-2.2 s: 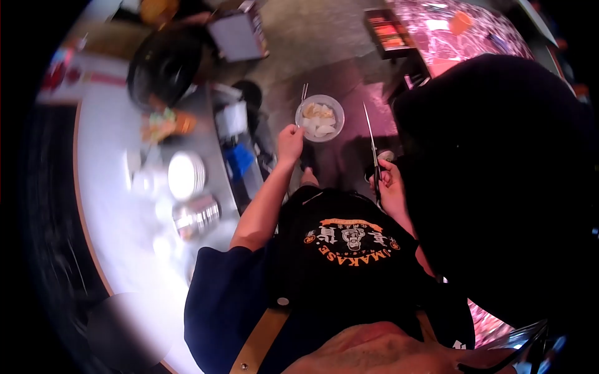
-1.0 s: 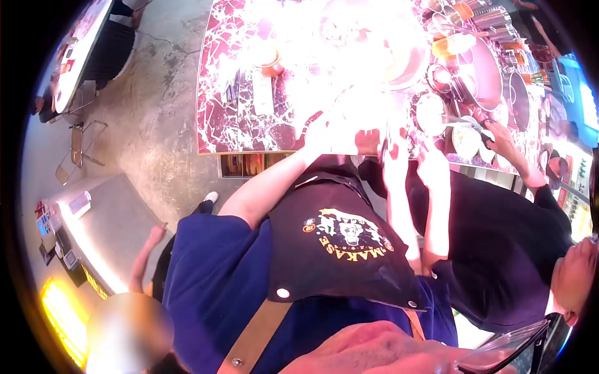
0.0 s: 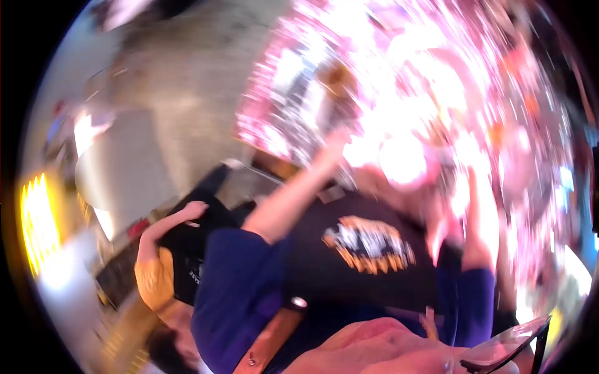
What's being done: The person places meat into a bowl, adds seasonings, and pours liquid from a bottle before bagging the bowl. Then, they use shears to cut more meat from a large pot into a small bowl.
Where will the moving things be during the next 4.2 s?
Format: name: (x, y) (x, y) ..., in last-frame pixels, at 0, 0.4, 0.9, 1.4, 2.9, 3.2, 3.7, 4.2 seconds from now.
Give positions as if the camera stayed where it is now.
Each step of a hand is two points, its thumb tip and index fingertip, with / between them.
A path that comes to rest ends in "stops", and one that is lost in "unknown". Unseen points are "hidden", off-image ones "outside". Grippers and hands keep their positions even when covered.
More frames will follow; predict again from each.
black-handled kitchen shears: (433, 119) (444, 129) (450, 127) (457, 129) (446, 121) (428, 108) (442, 122) (456, 135)
thin metal meat fork: hidden hidden hidden (345, 138) (366, 141) (354, 151) (380, 145) (375, 141)
left hand: (348, 141)/(349, 141) (335, 152)/(335, 153) (333, 153)/(335, 153) (332, 155)/(336, 155) (362, 160)/(363, 155) (349, 175)/(350, 170) (378, 167)/(379, 166) (376, 160)/(377, 159)
right hand: (443, 137)/(440, 124) (446, 136)/(444, 128) (450, 132)/(448, 125) (471, 150)/(465, 141) (457, 136)/(456, 123) (439, 120)/(434, 110) (454, 142)/(451, 126) (468, 157)/(467, 142)

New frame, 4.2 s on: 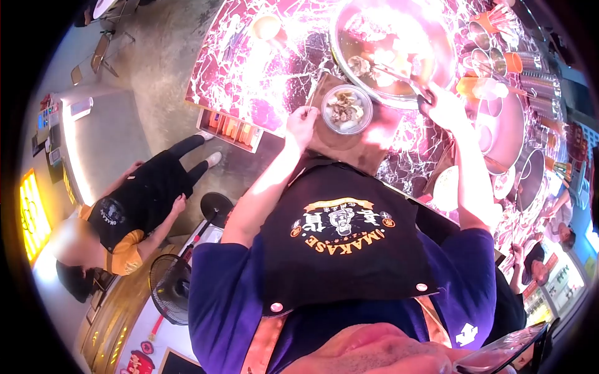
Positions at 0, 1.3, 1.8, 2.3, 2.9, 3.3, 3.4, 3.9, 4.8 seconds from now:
black-handled kitchen shears: (408, 80) (392, 128) (378, 114) (404, 108) (404, 78) (390, 70) (390, 69) (400, 81) (414, 93)
thin metal meat fork: (314, 92) (304, 101) (264, 116) (271, 109) (299, 94) (311, 87) (315, 86) (347, 57) (356, 63)
left hand: (315, 111)/(317, 111) (288, 121)/(292, 119) (265, 133)/(270, 130) (273, 124)/(277, 122) (294, 114)/(299, 110) (301, 105)/(304, 100) (304, 99)/(306, 94) (330, 65)/(334, 62) (339, 74)/(346, 71)
right hand: (425, 105)/(424, 89) (416, 159)/(412, 130) (402, 125)/(399, 116) (429, 127)/(419, 105) (414, 93)/(416, 81) (391, 74)/(392, 67) (394, 78)/(393, 68) (411, 101)/(407, 84) (422, 122)/(426, 101)

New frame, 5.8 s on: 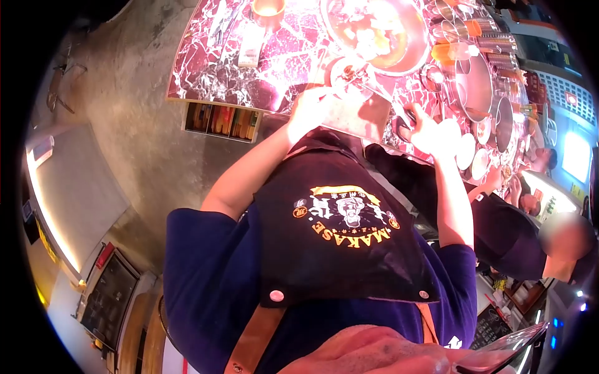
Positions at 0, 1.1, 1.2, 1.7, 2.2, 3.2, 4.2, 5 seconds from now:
black-handled kitchen shears: (391, 100) (400, 97) (401, 92) (382, 53) (397, 50) (387, 48) (372, 45) (403, 52)
thin metal meat fork: (344, 82) (341, 82) (345, 78) (319, 60) (318, 57) (303, 63) (290, 73) (313, 58)
left hand: (329, 96)/(334, 91) (326, 90)/(335, 85) (331, 86)/(338, 83) (309, 77)/(308, 72) (310, 69)/(310, 65) (298, 84)/(295, 76) (283, 92)/(282, 86) (304, 75)/(302, 68)
right hand: (403, 130)/(408, 108) (414, 127)/(419, 105) (411, 117)/(414, 95) (394, 71)/(393, 59) (406, 63)/(406, 53) (392, 57)/(388, 47) (380, 58)/(379, 47) (406, 64)/(409, 56)

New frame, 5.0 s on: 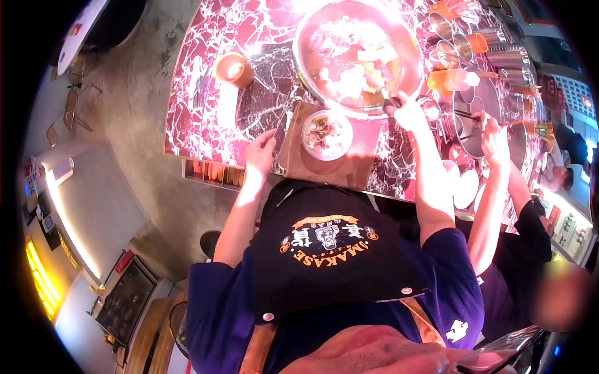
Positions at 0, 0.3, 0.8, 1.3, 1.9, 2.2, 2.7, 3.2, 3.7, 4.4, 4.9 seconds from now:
black-handled kitchen shears: (385, 93) (388, 59) (365, 63) (387, 57) (392, 61) (395, 56) (386, 57) (404, 106) (361, 160) (356, 155) (396, 93)
thin metal meat fork: (283, 117) (312, 78) (337, 45) (377, 37) (364, 40) (362, 45) (362, 43) (340, 82) (305, 148) (299, 164) (319, 118)
left hand: (274, 138)/(274, 129) (296, 100)/(299, 93) (324, 52)/(327, 49) (365, 33)/(362, 33) (351, 45)/(352, 44) (347, 51)/(349, 50) (348, 51)/(351, 50) (322, 91)/(326, 85) (287, 165)/(293, 157) (280, 177)/(285, 169) (294, 138)/(295, 128)
right hand: (388, 110)/(393, 97) (388, 69)/(391, 64) (375, 77)/(375, 67) (391, 73)/(396, 64) (398, 81)/(403, 70) (401, 76)/(407, 62) (396, 73)/(395, 61) (416, 141)/(421, 116) (381, 192)/(380, 167) (377, 183)/(374, 163) (403, 112)/(405, 104)

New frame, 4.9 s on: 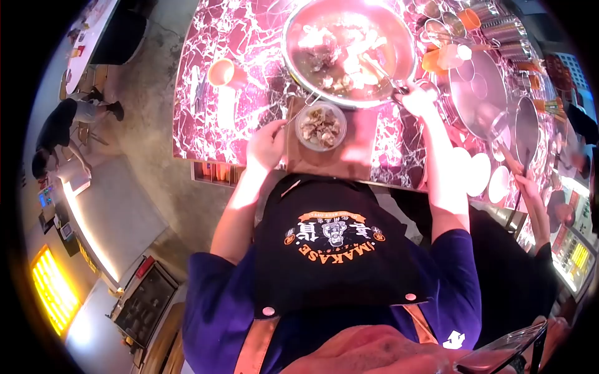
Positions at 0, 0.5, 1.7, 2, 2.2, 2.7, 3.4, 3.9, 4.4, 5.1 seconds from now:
black-handled kitchen shears: (387, 78) (362, 69) (392, 69) (404, 66) (414, 68) (354, 116) (352, 146) (346, 139) (374, 82) (359, 76)
thin metal meat fork: (305, 108) (315, 96) (364, 58) (381, 55) (372, 50) (309, 119) (266, 148) (279, 129) (286, 103) (275, 115)
left hand: (282, 130)/(283, 121) (290, 120)/(293, 112) (348, 67)/(350, 63) (368, 66)/(370, 64) (360, 62)/(363, 61) (295, 125)/(302, 119) (251, 165)/(255, 156) (264, 154)/(266, 146) (274, 128)/(276, 120) (265, 137)/(267, 130)
right hand: (396, 96)/(399, 87) (368, 81)/(373, 70) (403, 91)/(407, 75) (411, 84)/(414, 72) (426, 93)/(426, 79) (382, 146)/(371, 119) (384, 169)/(371, 151) (368, 160)/(360, 142) (384, 95)/(384, 85) (373, 89)/(370, 75)

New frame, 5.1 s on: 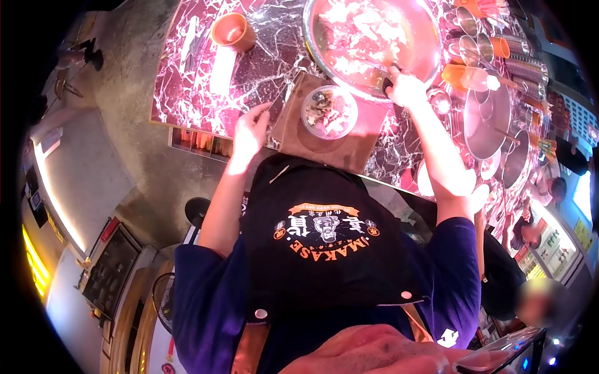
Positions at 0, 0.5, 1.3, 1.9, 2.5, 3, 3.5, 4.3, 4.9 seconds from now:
black-handled kitchen shears: (382, 68) (379, 73) (389, 47) (374, 29) (404, 40) (398, 36) (382, 21) (373, 18) (410, 128)
thin metal meat fork: (283, 91) (282, 91) (286, 89) (274, 95) (276, 98) (285, 96) (279, 113) (284, 112) (273, 97)
left hand: (267, 114)/(269, 105) (267, 115)/(269, 107) (270, 114)/(272, 105) (262, 119)/(261, 109) (264, 121)/(264, 112) (274, 120)/(276, 112) (268, 142)/(267, 133) (274, 144)/(273, 133) (264, 117)/(266, 107)
right hand: (392, 87)/(393, 71) (394, 94)/(389, 75) (395, 61)/(394, 53) (378, 43)/(381, 32) (403, 54)/(412, 46) (398, 51)/(406, 42) (383, 37)/(386, 27) (377, 37)/(380, 26) (412, 149)/(413, 128)

